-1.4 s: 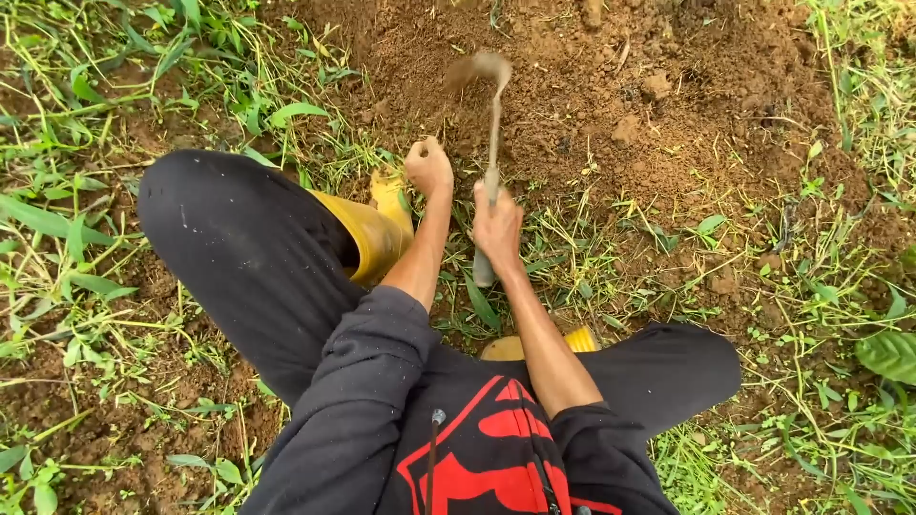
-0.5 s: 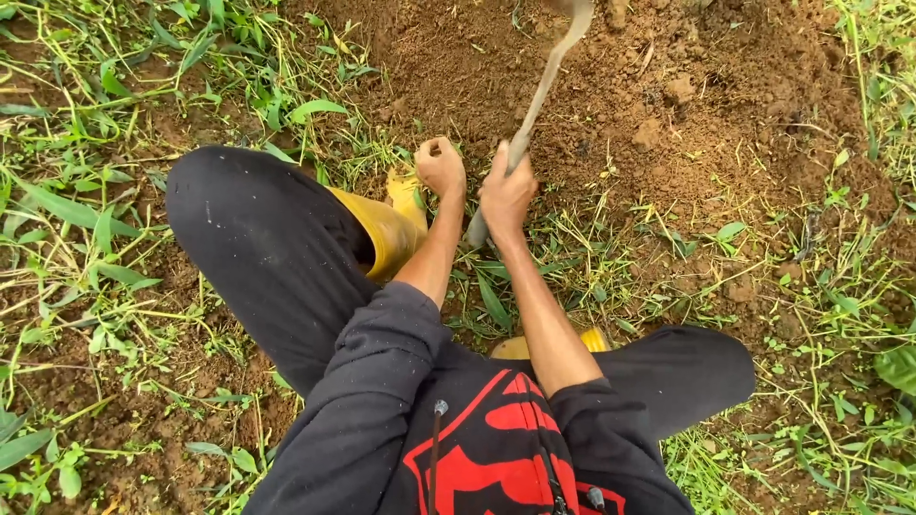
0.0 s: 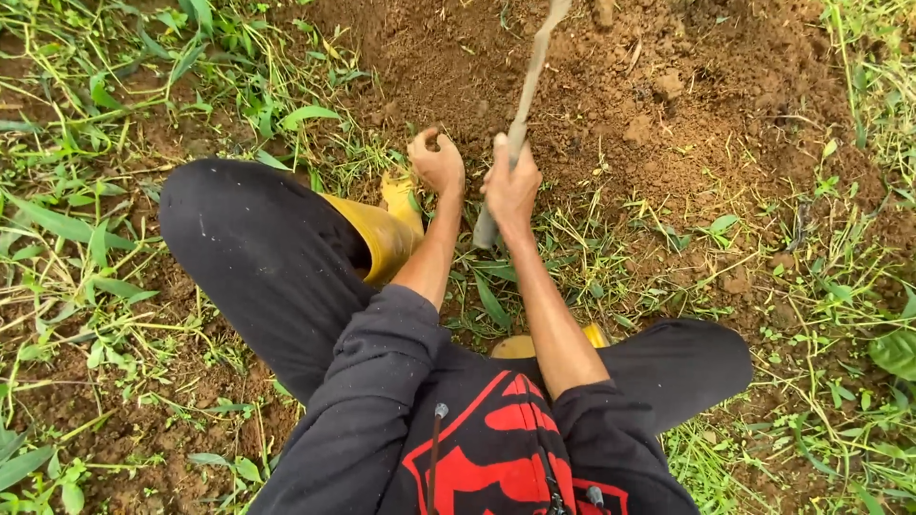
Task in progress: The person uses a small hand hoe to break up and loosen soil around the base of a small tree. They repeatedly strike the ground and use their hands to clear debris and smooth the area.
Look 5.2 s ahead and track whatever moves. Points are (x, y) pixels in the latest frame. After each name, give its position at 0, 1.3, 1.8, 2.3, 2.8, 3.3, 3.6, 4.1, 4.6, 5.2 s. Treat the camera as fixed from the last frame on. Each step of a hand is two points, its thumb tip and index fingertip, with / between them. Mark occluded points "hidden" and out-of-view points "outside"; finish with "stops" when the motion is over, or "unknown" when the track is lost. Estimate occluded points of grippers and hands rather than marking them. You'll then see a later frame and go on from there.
curved hand hoe (sickle) with grey handle: (521, 117) (508, 186) (587, 177) (629, 145) (581, 67) (576, 56) (531, 71) (610, 45) (610, 32) (604, 29)
left hand: (442, 140)/(438, 131) (461, 177)/(463, 184) (495, 55)/(498, 54) (501, 16)/(500, 6) (513, 0)/outside outside (492, 13)/(491, 10) (465, 92)/(448, 96) outside outside
right hand: (504, 139)/(493, 151) (502, 210)/(506, 219) (572, 206)/(568, 227) (599, 178)/(591, 190) (557, 97)/(549, 118) (554, 87)/(548, 109) (514, 94)/(507, 115) (585, 68)/(567, 84) (582, 51)/(567, 66) (582, 52)/(570, 76)

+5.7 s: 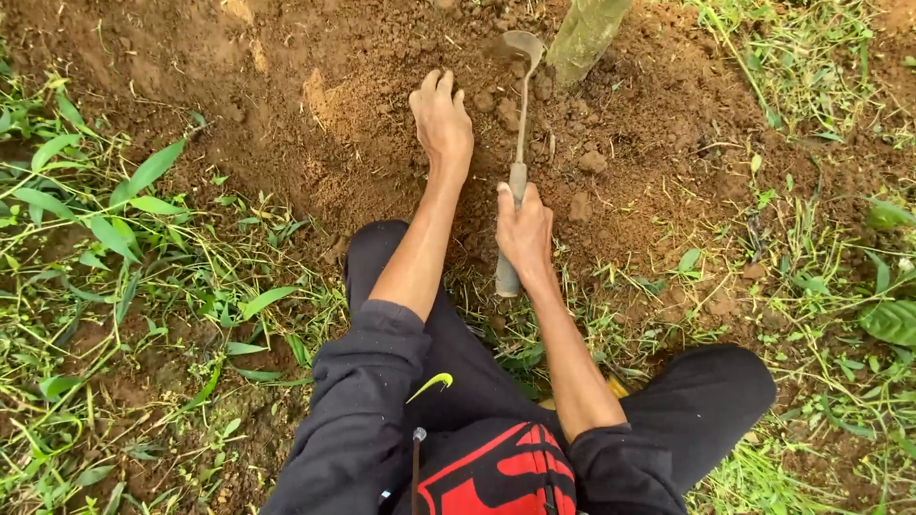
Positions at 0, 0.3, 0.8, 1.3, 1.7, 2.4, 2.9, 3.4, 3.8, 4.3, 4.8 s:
curved hand hoe (sickle) with grey handle: (518, 157) (525, 156) (530, 157) (548, 128) (522, 156) (506, 159) (512, 161) (525, 149) (522, 147) (525, 157) (532, 152)
left hand: (459, 92)/(446, 71) (450, 98)/(453, 94) (451, 81)/(446, 66) (497, 95)/(478, 67) (469, 85)/(472, 87) (464, 76)/(464, 85) (440, 79)/(449, 86) (492, 94)/(479, 80) (480, 93)/(471, 59) (491, 91)/(469, 80) (476, 73)/(470, 44)
right hand: (505, 189)/(505, 203) (510, 183)/(498, 198) (509, 182)/(502, 199) (534, 156)/(532, 172) (511, 182)/(510, 198) (488, 185)/(490, 201) (492, 181)/(489, 192) (510, 157)/(505, 171) (507, 154)/(500, 171) (511, 168)/(501, 187) (523, 183)/(527, 189)

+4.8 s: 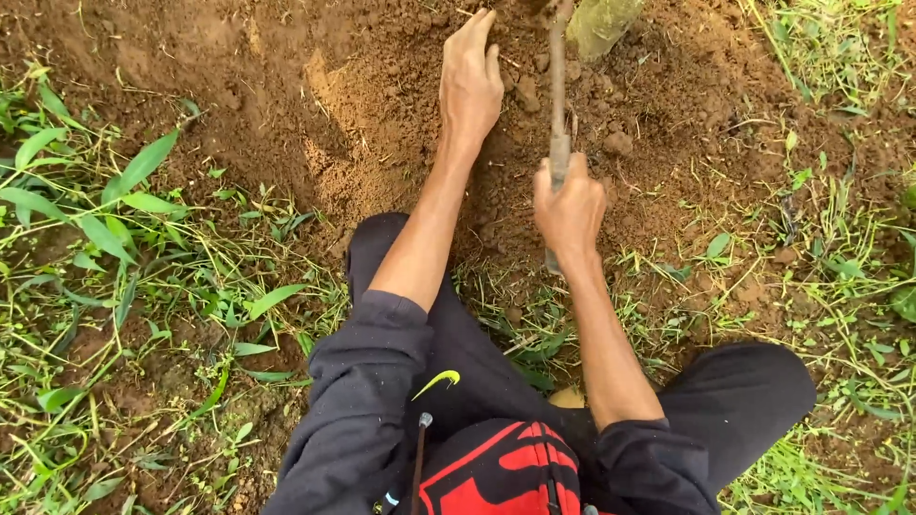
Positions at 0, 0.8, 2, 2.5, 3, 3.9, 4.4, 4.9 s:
curved hand hoe (sickle) with grey handle: (558, 132) (597, 139) (663, 174) (655, 192) (765, 223) (640, 220) (644, 229) (662, 230)
left hand: (494, 46)/(487, 12) (484, 19)/(485, 21) (626, 116)/(610, 121) (615, 77)/(604, 84) (643, 109)/(638, 111) (627, 122)/(627, 117) (623, 109)/(620, 104) (593, 94)/(592, 88)
right hand: (548, 166)/(552, 172) (577, 184)/(572, 194) (632, 195)/(617, 204) (624, 208)/(606, 217) (709, 236)/(675, 243) (611, 245)/(597, 254) (614, 249)/(599, 262) (625, 251)/(610, 257)

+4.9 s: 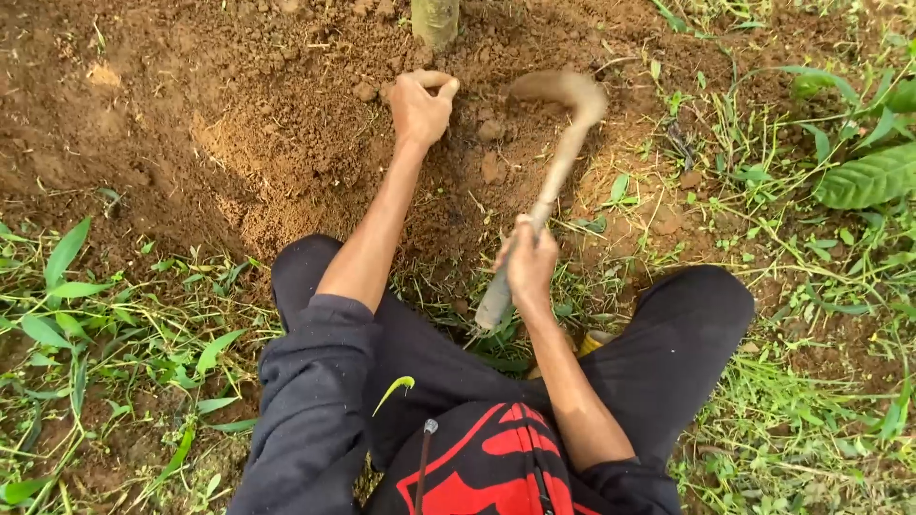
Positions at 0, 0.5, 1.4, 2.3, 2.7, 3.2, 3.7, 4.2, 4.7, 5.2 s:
curved hand hoe (sickle) with grey handle: (550, 192) (559, 160) (603, 182) (566, 186) (545, 186) (537, 193) (615, 177) (599, 167) (590, 165) (584, 172)
left hand: (454, 85)/(453, 80) (389, 81)/(386, 93) (545, 118)/(527, 69) (507, 81)/(510, 76) (489, 87)/(491, 81) (486, 74)/(489, 69) (494, 237)/(515, 221) (539, 76)/(539, 43) (536, 73)/(537, 71) (531, 69)/(531, 63)
right hand: (522, 222)/(511, 230) (538, 187)/(524, 207) (575, 206)/(564, 226) (546, 213)/(533, 222) (528, 211)/(521, 223) (519, 221)/(512, 235) (591, 197)/(578, 208) (577, 188)/(565, 199) (566, 186)/(556, 199) (563, 193)/(554, 205)

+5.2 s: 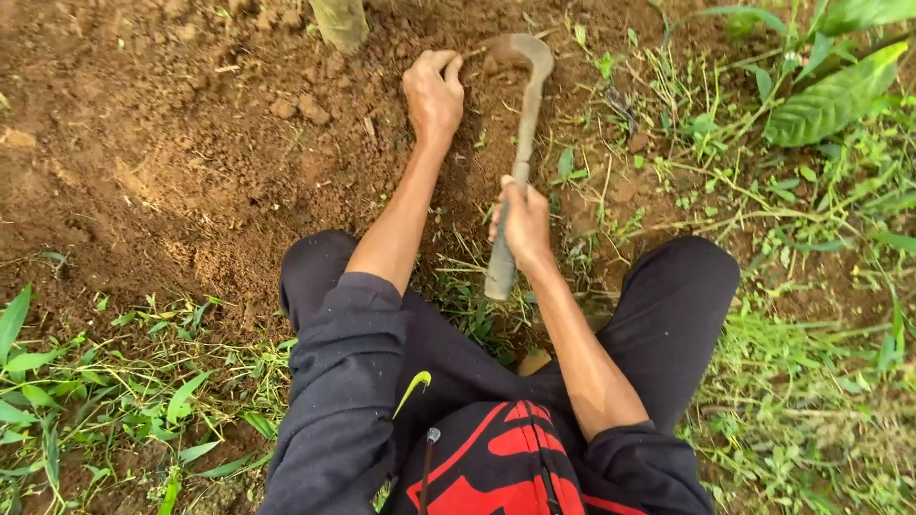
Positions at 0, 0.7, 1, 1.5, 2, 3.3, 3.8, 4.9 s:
curved hand hoe (sickle) with grey handle: (522, 157) (590, 146) (539, 158) (565, 168) (478, 199) (453, 189) (511, 152) (444, 183)
left hand: (455, 59)/(454, 53) (459, 69)/(456, 66) (459, 80)/(456, 77) (435, 78)/(436, 72) (406, 63)/(409, 54) (352, 276)/(360, 261) (422, 86)/(389, 79) (379, 222)/(402, 203)
right hand: (505, 182)/(498, 196) (555, 172)/(529, 185) (516, 181)/(502, 193) (533, 183)/(511, 194) (451, 235)/(433, 244) (440, 214)/(432, 229) (487, 186)/(486, 201) (437, 204)/(433, 226)

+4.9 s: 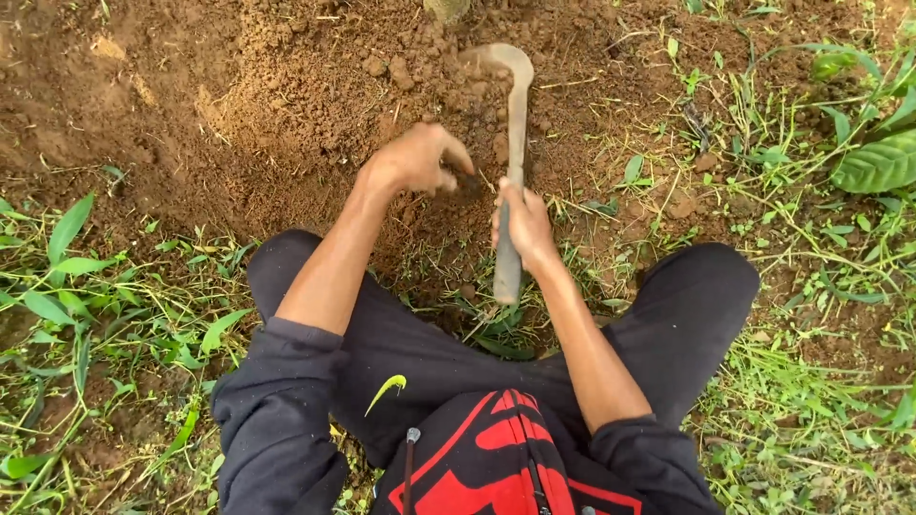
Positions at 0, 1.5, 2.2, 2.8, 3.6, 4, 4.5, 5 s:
curved hand hoe (sickle) with grey handle: (515, 164) (522, 183) (524, 169) (518, 172) (519, 114) (570, 86) (525, 127) (562, 46)
left hand: (448, 190)/(471, 176) (435, 208)/(447, 206) (496, 129)/(479, 80) (463, 77)/(414, 42) (463, 57)/(416, 20) (433, 55)/(384, 19) (435, 79)/(384, 42) (388, 57)/(360, 30)
right hand: (505, 183)/(495, 204) (513, 212)/(502, 226) (513, 183)/(494, 213) (498, 180)/(477, 200) (506, 116)/(487, 140) (560, 89)/(534, 117) (510, 141)/(494, 163) (554, 38)/(532, 73)

